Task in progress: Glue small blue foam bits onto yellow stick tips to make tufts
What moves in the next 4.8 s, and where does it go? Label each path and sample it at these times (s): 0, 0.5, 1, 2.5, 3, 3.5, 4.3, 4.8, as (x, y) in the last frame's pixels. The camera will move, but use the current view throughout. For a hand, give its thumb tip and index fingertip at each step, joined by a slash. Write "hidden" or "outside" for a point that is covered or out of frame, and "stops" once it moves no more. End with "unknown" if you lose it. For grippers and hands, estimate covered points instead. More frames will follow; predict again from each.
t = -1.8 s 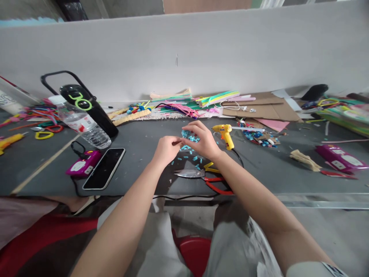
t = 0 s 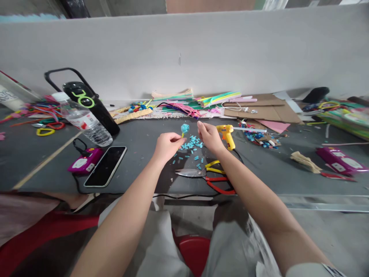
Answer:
yellow hot glue gun: (227, 134) (227, 134) (224, 130) hidden hidden (207, 138) (223, 130) (223, 132)
left hand: (186, 139)/(184, 144) (187, 136)/(181, 139) (186, 136)/(180, 139) (186, 140)/(182, 143) (186, 140)/(181, 143) (186, 140)/(181, 143) (177, 132)/(177, 136) (173, 131)/(175, 135)
right hand: (198, 121)/(202, 134) (198, 143)/(205, 148) (216, 137)/(223, 139) unknown

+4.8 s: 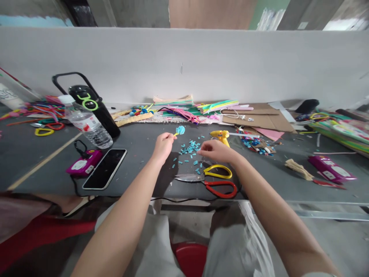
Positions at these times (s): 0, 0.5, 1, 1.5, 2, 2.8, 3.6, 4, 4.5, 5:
yellow stick with blue foam tuft: (180, 131) (178, 131) (181, 131) (181, 131) (187, 131) (184, 132) (185, 134) (187, 134) stops
left hand: (174, 135)/(176, 139) (174, 135)/(174, 138) (175, 135)/(176, 140) (177, 134)/(178, 141) (186, 136)/(186, 145) (187, 135)/(185, 145) (187, 139)/(185, 145) (189, 139)/(188, 146) stops
right hand: (197, 152)/(202, 155) (188, 150)/(186, 149) (190, 147)/(190, 147) (189, 144)/(189, 144) (188, 141)/(188, 142) (187, 141)/(188, 144) (190, 138)/(192, 139) (191, 137)/(191, 139) stops

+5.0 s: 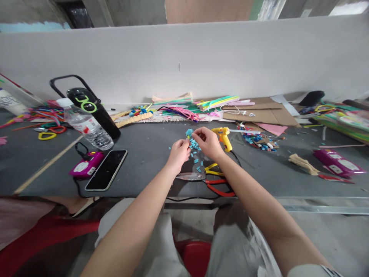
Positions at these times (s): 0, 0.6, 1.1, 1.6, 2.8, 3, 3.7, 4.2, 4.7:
left hand: (191, 138)/(189, 146) (191, 137)/(189, 145) (190, 139)/(189, 146) (191, 139)/(188, 146) (193, 140)/(191, 147) (193, 140)/(191, 147) (182, 136)/(184, 143) (179, 135)/(182, 142) (180, 134)/(181, 141)
right hand: (193, 135)/(194, 136) (194, 136)/(193, 129) (194, 136)/(192, 132) (194, 134)/(192, 133) (192, 134)/(194, 134) (191, 135)/(195, 135) (197, 142)/(195, 141) (195, 148)/(195, 147) (191, 145)/(187, 144)

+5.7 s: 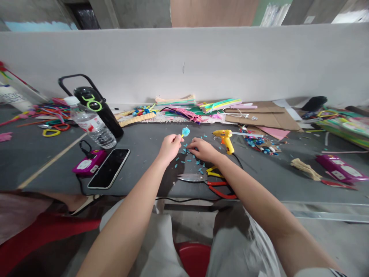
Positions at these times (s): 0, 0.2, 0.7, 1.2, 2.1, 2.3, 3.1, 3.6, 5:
right hand: (190, 150)/(185, 149) (189, 150)/(186, 150) (191, 145)/(190, 147) (190, 139)/(189, 141) (189, 141)/(190, 143) (189, 140)/(190, 143) (191, 139)/(192, 141) (193, 150)/(192, 151) (186, 152)/(186, 152)

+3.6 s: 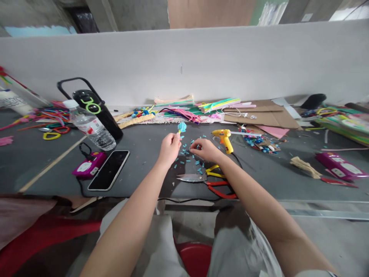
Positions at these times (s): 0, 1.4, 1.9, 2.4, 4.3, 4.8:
right hand: (192, 151)/(191, 151) (186, 152)/(186, 152) (184, 152)/(183, 152) (187, 147)/(186, 149) (188, 143)/(190, 147) (188, 142)/(190, 145)

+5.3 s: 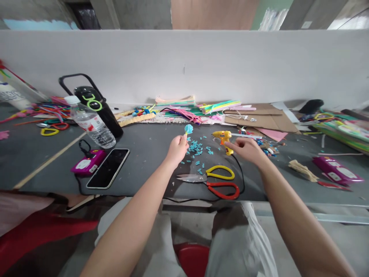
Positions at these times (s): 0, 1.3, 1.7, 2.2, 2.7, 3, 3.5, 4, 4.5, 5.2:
yellow hot glue gun: (224, 139) (208, 141) (208, 141) (208, 140) (209, 139) (209, 139) (210, 138) (211, 138) (225, 135) (224, 137)
right hand: (223, 145)/(235, 151) (204, 147)/(205, 151) (204, 147)/(208, 152) (205, 147)/(209, 152) (205, 146)/(209, 151) (205, 146)/(211, 152) (206, 145)/(209, 150) (206, 144)/(208, 148) (218, 139)/(222, 143) (190, 142)/(191, 146)

